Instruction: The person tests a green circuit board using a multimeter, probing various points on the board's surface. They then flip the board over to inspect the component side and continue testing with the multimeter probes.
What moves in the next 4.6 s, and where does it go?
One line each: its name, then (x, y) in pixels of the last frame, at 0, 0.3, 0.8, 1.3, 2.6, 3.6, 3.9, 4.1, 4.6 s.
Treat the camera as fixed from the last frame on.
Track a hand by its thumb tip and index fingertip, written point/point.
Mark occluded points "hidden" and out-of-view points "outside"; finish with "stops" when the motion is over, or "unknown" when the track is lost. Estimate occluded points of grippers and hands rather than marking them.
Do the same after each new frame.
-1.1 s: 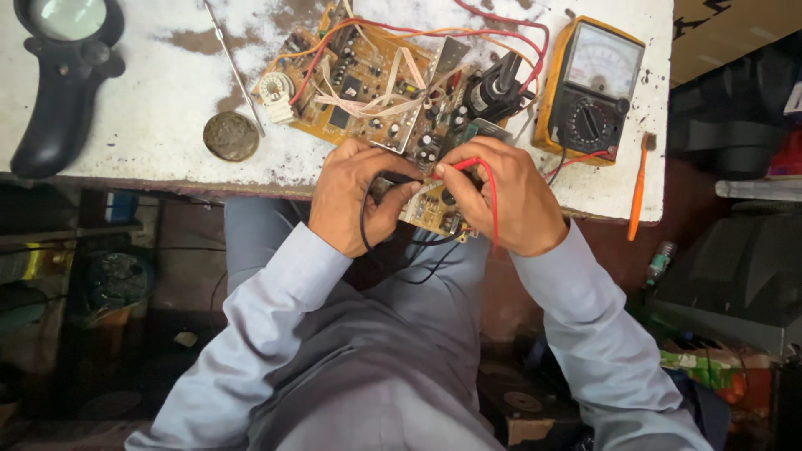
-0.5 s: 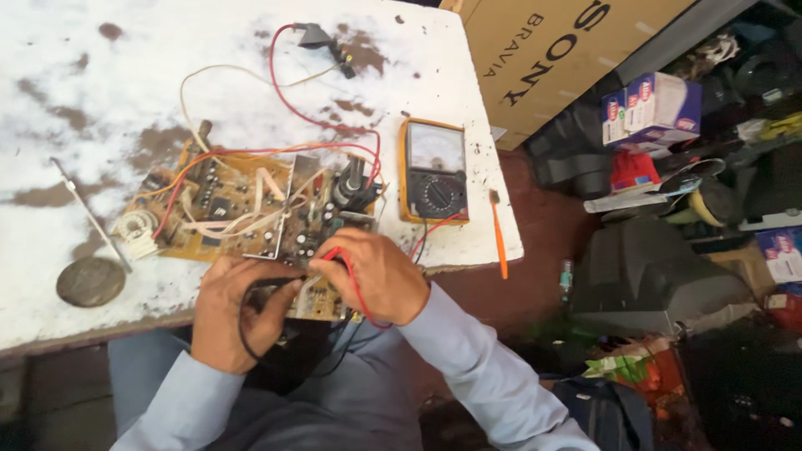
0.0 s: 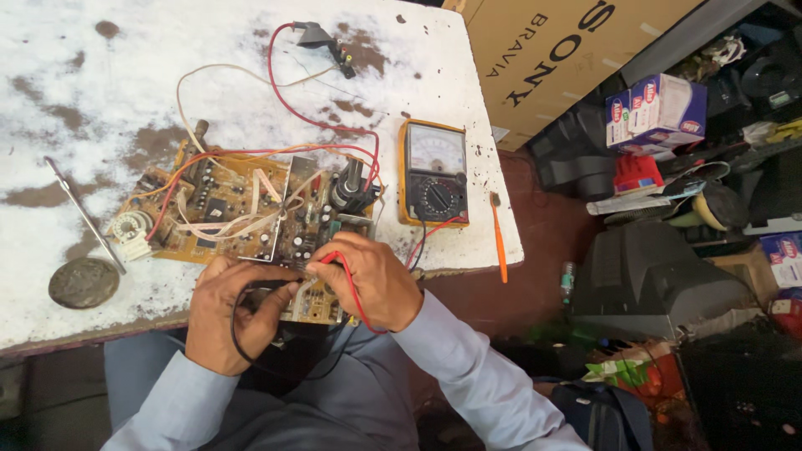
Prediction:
red multimeter probe: (328, 259) (329, 256) (326, 253) (389, 251) (329, 282) (330, 284) (333, 282) (331, 281) (334, 274)
black multimeter probe: (271, 284) (273, 282) (275, 279) (247, 289) (263, 289) (264, 291) (265, 289) (266, 287) (264, 282)
left hand: (293, 291)/(292, 277) (298, 288)/(295, 274) (297, 286)/(293, 275) (269, 287)/(261, 275) (277, 287)/(278, 272) (275, 288)/(280, 274) (280, 285)/(280, 276) (279, 288)/(277, 276) (276, 282)/(276, 270)
right hand: (311, 268)/(317, 264) (314, 264)/(319, 261) (309, 262)/(316, 258) (404, 259)/(394, 248) (319, 280)/(317, 270) (315, 284)/(317, 273) (320, 283)/(319, 272) (319, 282)/(319, 274) (323, 272)/(323, 264)

